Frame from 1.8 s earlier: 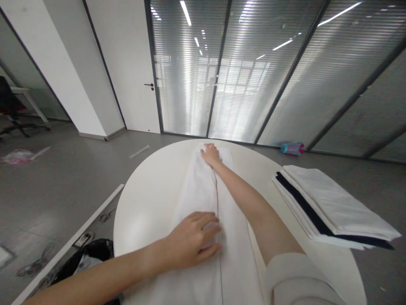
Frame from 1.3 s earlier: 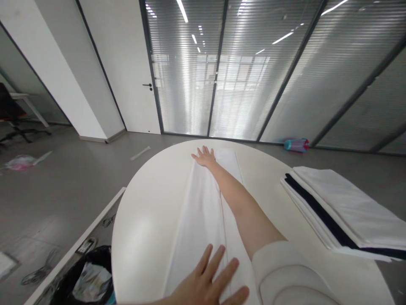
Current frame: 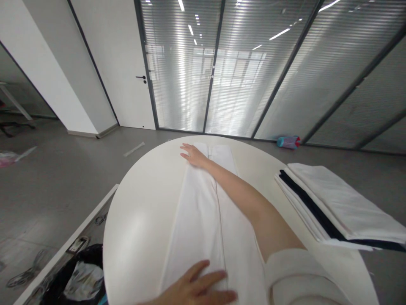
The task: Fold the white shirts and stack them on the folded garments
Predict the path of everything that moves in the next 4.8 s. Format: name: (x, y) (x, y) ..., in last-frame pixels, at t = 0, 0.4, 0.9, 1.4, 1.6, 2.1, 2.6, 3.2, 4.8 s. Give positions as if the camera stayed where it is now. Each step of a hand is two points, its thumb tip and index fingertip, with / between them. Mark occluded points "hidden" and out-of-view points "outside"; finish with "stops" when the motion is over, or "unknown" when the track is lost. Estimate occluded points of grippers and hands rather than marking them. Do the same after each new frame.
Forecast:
white shirt: (209, 225) (209, 225) (209, 225) (209, 225) (209, 225) (209, 225) (209, 225) (209, 237) (211, 194)
left hand: outside (229, 292)/(244, 251) (244, 170)/(243, 161) (242, 172)/(238, 161) (241, 171)/(238, 161) (241, 168)/(240, 162) outside outside (207, 234)/(216, 209)
right hand: (182, 158)/(183, 152) (217, 186)/(215, 175) outside/(224, 244) (234, 253)/(228, 211) (232, 228)/(228, 199) (236, 214)/(230, 200) outside outside (217, 241)/(213, 211)

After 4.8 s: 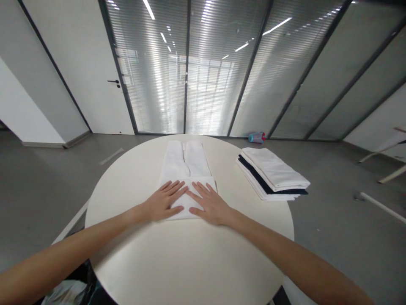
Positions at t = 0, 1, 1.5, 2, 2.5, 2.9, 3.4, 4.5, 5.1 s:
white shirt: (187, 182) (187, 189) (187, 191) (186, 190) (186, 192) (185, 190) (186, 187) (192, 204) (197, 204)
left hand: (182, 209)/(189, 188) (178, 136)/(176, 138) (165, 171)/(167, 167) (169, 167)/(169, 162) (186, 166)/(187, 159) (175, 160)/(171, 155) (175, 156)/(174, 149) (186, 209)/(192, 186) (182, 225)/(193, 200)
right hand: (189, 211)/(186, 191) (194, 136)/(196, 135) (207, 175)/(203, 170) (204, 168)/(205, 171) (193, 166)/(195, 159) (201, 162)/(205, 155) (203, 160)/(205, 157) (190, 204)/(192, 183) (202, 189)/(203, 182)

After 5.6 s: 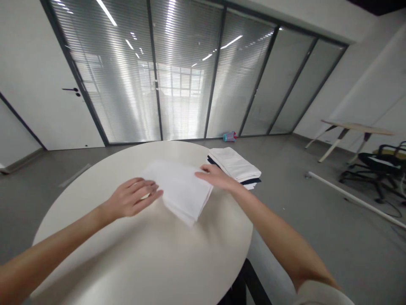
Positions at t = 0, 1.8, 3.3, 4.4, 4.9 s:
white shirt: (180, 190) (206, 144) stops
stack of folded white and navy garments: (235, 167) (208, 161) stops
left hand: (150, 194)/(165, 194) (192, 148)/(193, 141) (131, 260)/(150, 225) (123, 251)/(137, 243) outside
right hand: (195, 173)/(199, 178) (225, 142)/(224, 142) (179, 249)/(166, 219) (193, 232)/(180, 236) outside

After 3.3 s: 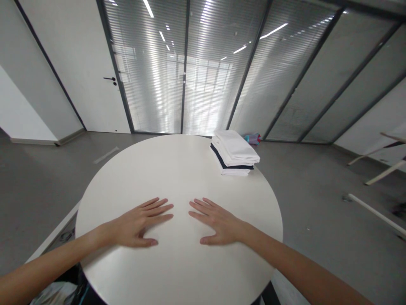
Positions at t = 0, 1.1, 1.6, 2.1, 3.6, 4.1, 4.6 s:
left hand: (155, 245)/(174, 216) (150, 235)/(163, 231) outside outside unknown
right hand: (200, 246)/(188, 213) (224, 236)/(205, 235) outside outside unknown

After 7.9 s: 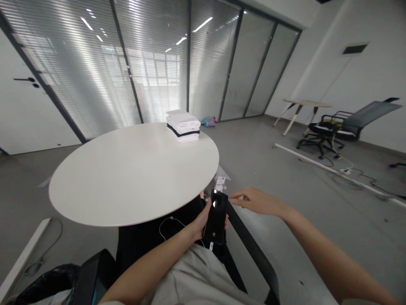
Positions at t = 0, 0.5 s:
black smartphone: (216, 217) (216, 208)
left hand: (207, 198)/(226, 217) (205, 192)/(227, 205)
right hand: (231, 201)/(235, 206) (217, 221)/(215, 215)

